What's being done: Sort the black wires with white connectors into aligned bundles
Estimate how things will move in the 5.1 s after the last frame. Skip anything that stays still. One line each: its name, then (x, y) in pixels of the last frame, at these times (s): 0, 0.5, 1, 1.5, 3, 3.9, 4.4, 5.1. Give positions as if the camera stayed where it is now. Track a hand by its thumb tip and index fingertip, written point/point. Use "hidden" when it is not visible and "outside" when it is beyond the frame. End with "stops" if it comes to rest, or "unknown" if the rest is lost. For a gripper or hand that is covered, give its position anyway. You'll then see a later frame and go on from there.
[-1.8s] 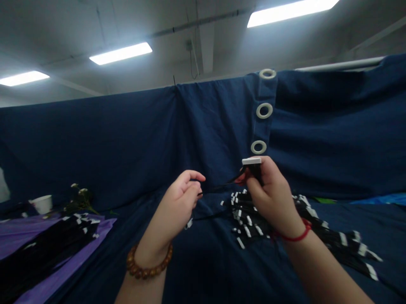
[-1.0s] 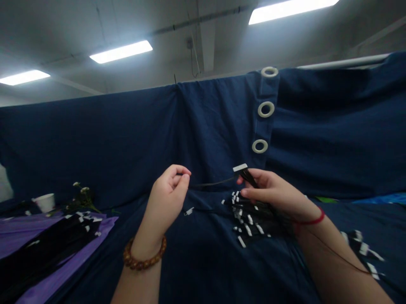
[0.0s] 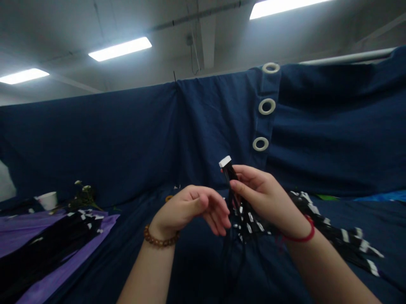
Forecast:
black wire harness with white connectors: (229, 174) (231, 170) (226, 166) (217, 172) (203, 176) (166, 183) (179, 177) (163, 169)
left hand: (212, 198)/(228, 211) (218, 199)/(218, 200) (208, 182)/(213, 175) (232, 188)/(222, 183) (218, 181)/(214, 181) (190, 180)/(189, 185) (196, 174)/(192, 180) (174, 166)/(178, 167)
right hand: (228, 183)/(224, 173) (228, 183)/(225, 174) (226, 185)/(232, 184) (222, 191)/(218, 192) (222, 191)/(220, 194) (228, 186)/(227, 194) unknown

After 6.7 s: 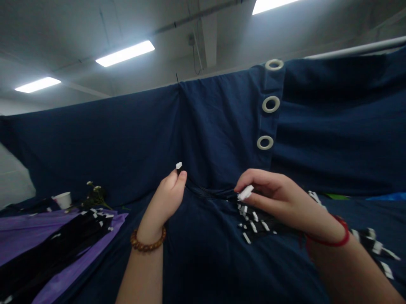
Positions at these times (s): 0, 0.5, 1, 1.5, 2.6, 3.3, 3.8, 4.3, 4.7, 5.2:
black wire harness with white connectors: (189, 187) (218, 195) (206, 182) (226, 180) (228, 197) (233, 188) (260, 180) (225, 196) (240, 185) (242, 199)
left hand: (185, 172)/(186, 183) (220, 196)/(223, 210) (207, 175)/(213, 185) (230, 186)/(231, 182) (236, 211)/(233, 170) (243, 249)/(222, 175) (217, 269)/(211, 181) (229, 224)/(222, 217) (225, 203)/(232, 198) (251, 229)/(253, 196)
right hand: (241, 197)/(235, 191) (234, 200)/(230, 196) (242, 185)/(239, 179) (232, 187)/(227, 176) (220, 206)/(218, 203) (233, 183)/(228, 185) (253, 167)/(250, 168) (228, 198)/(226, 198) (234, 188)/(237, 185) (227, 208)/(217, 190)

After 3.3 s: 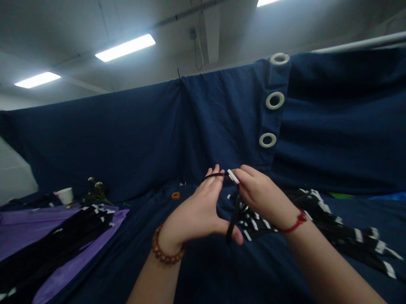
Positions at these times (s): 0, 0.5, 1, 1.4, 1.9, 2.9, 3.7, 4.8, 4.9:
black wire harness with white connectors: (236, 186) (264, 177) (228, 193) (244, 182) (245, 196) (144, 156) (144, 162) (227, 187) (231, 188)
left hand: (246, 247)/(225, 172) (219, 267)/(213, 178) (232, 222)/(224, 214) (228, 200)/(235, 196) (254, 227)/(256, 193) (152, 158)/(151, 168) (154, 160)/(150, 162) (219, 180)/(226, 207) (221, 182)/(229, 211)
right hand: (236, 181)/(230, 182) (256, 164)/(253, 165) (230, 196)/(229, 196) (238, 185)/(240, 182) (230, 206)/(219, 187) (218, 230)/(210, 206) (231, 195)/(223, 190) (244, 187)/(239, 176) (246, 188)/(242, 177)

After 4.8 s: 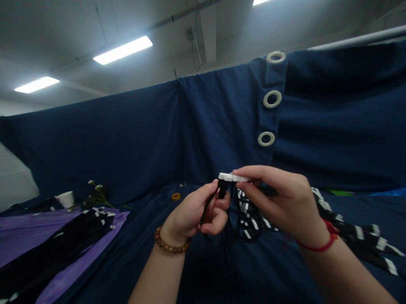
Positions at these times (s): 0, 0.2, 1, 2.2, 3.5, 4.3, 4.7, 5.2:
black wire harness with white connectors: (224, 187) (228, 189) (245, 188) (239, 262) (233, 264) (235, 276) (228, 271) (229, 275)
left hand: (216, 180)/(223, 208) (219, 183)/(226, 212) (228, 184)/(252, 218) outside (233, 247)/(232, 267) (233, 248)/(233, 253) (228, 247)/(227, 252) (228, 250)/(230, 255)
right hand: (240, 187)/(235, 176) (242, 189)/(238, 178) (252, 177)/(256, 172) (237, 241)/(238, 238) (236, 264)/(237, 257) (231, 257)/(236, 251) (234, 276)/(229, 252) (234, 274)/(227, 258)

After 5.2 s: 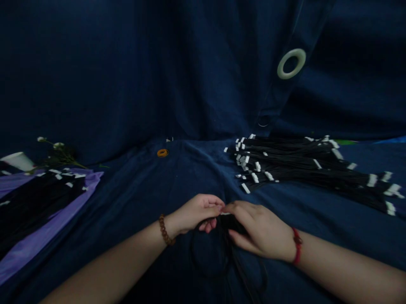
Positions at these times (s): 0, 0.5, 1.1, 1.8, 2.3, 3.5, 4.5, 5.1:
black wire harness with white connectors: (225, 232) (227, 232) (228, 233) (232, 231) (228, 223) (224, 226) (223, 221) (221, 214)
left hand: (224, 207)/(225, 211) (225, 209)/(227, 214) (227, 211)/(231, 216) (227, 228)/(231, 217) (227, 208)/(229, 208) (222, 210)/(223, 211) (225, 210)/(225, 209) (219, 205)/(224, 194)
right hand: (231, 233)/(223, 216) (232, 225)/(226, 221) (229, 229)/(226, 217) (226, 216)/(236, 214) (231, 208)/(241, 209) (227, 220)/(225, 212) (225, 212)/(230, 212) (226, 215)/(226, 200)

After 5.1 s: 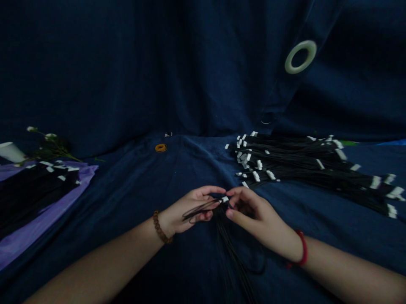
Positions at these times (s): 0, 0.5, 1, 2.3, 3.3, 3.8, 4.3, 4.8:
black wire harness with white connectors: (221, 213) (215, 203) (220, 209) (217, 205) (219, 210) (224, 218) stops
left hand: (219, 203)/(225, 192) (212, 198)/(220, 185) (222, 203)/(226, 191) (214, 196)/(217, 184) (218, 207)/(222, 194) (219, 212)/(224, 200) (222, 217)/(226, 203) (221, 216)/(225, 203)
right hand: (227, 214)/(227, 199) (246, 213)/(228, 206) (233, 212)/(227, 221) (232, 245)/(233, 248) (245, 219)/(229, 215) (393, 118)/(370, 112) (242, 225)/(241, 233) (244, 221)/(244, 231)

